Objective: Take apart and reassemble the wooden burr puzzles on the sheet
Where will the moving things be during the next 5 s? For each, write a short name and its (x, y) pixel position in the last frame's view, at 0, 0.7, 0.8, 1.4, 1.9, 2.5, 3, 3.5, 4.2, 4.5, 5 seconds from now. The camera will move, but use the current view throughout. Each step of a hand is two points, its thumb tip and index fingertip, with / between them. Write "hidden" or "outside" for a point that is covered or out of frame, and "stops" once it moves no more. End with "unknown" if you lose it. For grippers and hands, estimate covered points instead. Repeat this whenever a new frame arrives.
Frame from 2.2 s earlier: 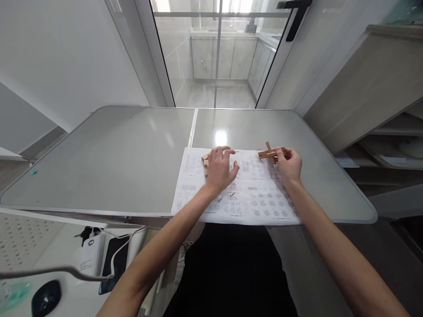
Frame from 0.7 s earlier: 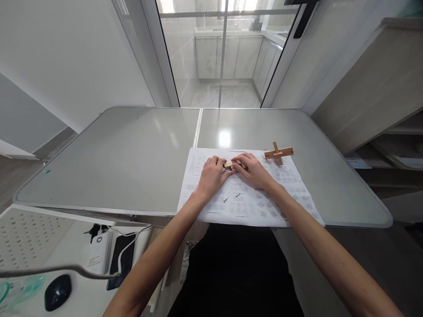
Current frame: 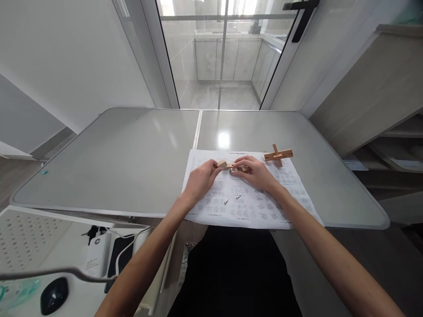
notched wooden puzzle piece: (222, 165) (228, 149) (230, 151) (227, 150) (222, 149) (225, 151) (232, 159) (236, 159) (238, 157) (239, 161) (230, 153)
notched wooden puzzle piece: (237, 166) (245, 157) (245, 156) (246, 153) (248, 152) (242, 154) (240, 154) (243, 153) (248, 150) (245, 151) (244, 152)
left hand: (221, 169)/(218, 172) (226, 145)/(226, 156) (228, 146)/(227, 156) (231, 150)/(231, 152) (227, 147)/(229, 149) (227, 144)/(231, 149) (234, 151)/(235, 161) (241, 159)/(242, 167) (240, 160)/(241, 166) (242, 161)/(236, 165) (236, 152)/(234, 154)
right hand: (233, 173)/(233, 170) (245, 158)/(245, 155) (248, 154)/(246, 154) (249, 154)/(241, 160) (253, 150)/(249, 162) (243, 160)/(239, 158) (244, 161)/(240, 160) (247, 160)/(243, 160) (251, 156)/(249, 156) (250, 155)/(247, 157) (247, 158)/(243, 158)

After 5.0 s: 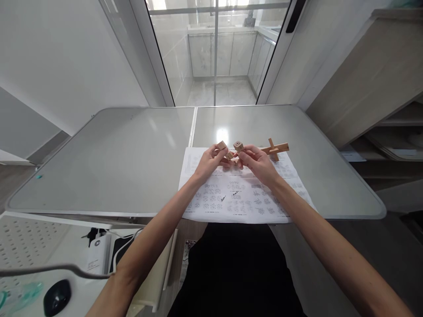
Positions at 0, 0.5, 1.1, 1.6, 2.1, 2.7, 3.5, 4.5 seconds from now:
notched wooden puzzle piece: (224, 150) (229, 153) (228, 156) (230, 155) (232, 155) (234, 154) (232, 158) (228, 153)
notched wooden puzzle piece: (239, 148) (234, 155) (232, 157) (230, 161) (232, 159) (233, 156) (234, 156) (227, 151)
left hand: (230, 149)/(229, 150) (235, 156)/(237, 153) (239, 165)/(234, 144) (238, 169)/(239, 150) (240, 169)/(239, 152) (241, 167)/(241, 150) (239, 160)/(241, 156) (238, 162)/(230, 146)
right hand: (241, 154)/(238, 154) (237, 157)/(236, 153) (236, 160)/(237, 154) (235, 163)/(237, 157) (238, 161)/(239, 160) (241, 157)/(245, 159) (239, 157)/(240, 160) (238, 155)/(238, 161)

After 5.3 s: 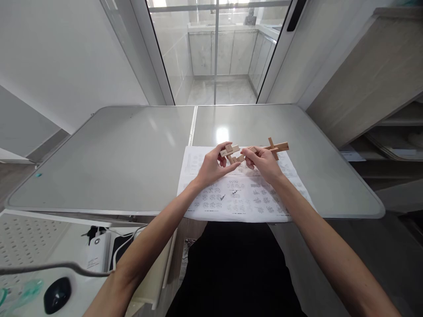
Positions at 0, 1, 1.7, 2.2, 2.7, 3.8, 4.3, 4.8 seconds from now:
notched wooden puzzle piece: (239, 159) (243, 148) (243, 149) (240, 155) (238, 159) (236, 159) (238, 151) (234, 155)
right hand: (244, 150)/(250, 161) (248, 145)/(249, 156) (242, 151)/(240, 155) (241, 158)/(232, 156) (238, 157)/(242, 170) (241, 157)/(229, 155) (240, 151)/(237, 151) (234, 158)/(235, 153)

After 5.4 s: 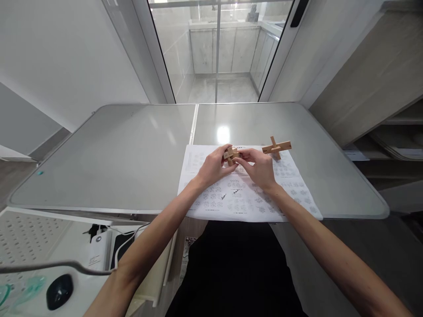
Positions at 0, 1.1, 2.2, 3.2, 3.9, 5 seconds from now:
notched wooden puzzle piece: (230, 155) (229, 151) (256, 150) (263, 155) stops
notched wooden puzzle piece: (230, 153) (229, 150) (256, 150) (263, 155) stops
notched wooden puzzle piece: (235, 154) (232, 150) (256, 150) (263, 155) stops
left hand: (237, 165)/(234, 148) (240, 160)/(236, 146) (241, 161)/(237, 148) (237, 172)/(235, 174) stops
right hand: (235, 159)/(235, 155) (242, 151)/(238, 145) (254, 149)/(258, 157) (235, 183)/(234, 188) stops

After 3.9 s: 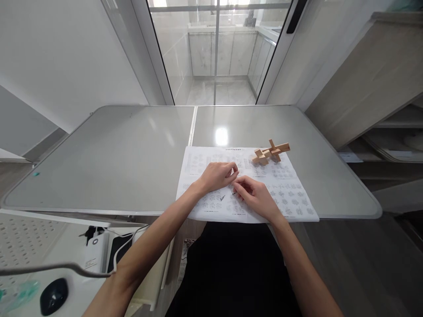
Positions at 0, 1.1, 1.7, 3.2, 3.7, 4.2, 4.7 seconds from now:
large wooden cross puzzle: (275, 151) (275, 151) (275, 151) (247, 177) (242, 178) (244, 177) (245, 182)
left hand: (235, 173)/(234, 176) (235, 173)/(234, 176) (236, 173)/(234, 176) (235, 165)/(236, 165) (235, 157)/(240, 164) (237, 160)/(242, 158) (245, 205)/(249, 165)
right hand: (234, 184)/(233, 189) (235, 184)/(233, 189) (272, 154)/(270, 166) (258, 181)/(264, 194) (253, 179)/(253, 194) (253, 176)/(250, 184) (253, 177)/(246, 182)

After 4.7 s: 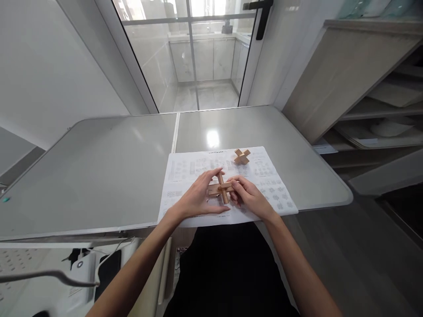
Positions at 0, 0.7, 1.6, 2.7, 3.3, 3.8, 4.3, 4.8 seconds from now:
left hand: (228, 209)/(227, 169) (224, 204)/(220, 174) (224, 203)/(221, 174) (223, 198)/(225, 175) (226, 204)/(217, 168) (227, 206)/(223, 177) stops
right hand: (232, 180)/(227, 186) (227, 182)/(226, 187) (229, 183)/(226, 184) (222, 200)/(223, 184) (228, 189)/(225, 183) stops

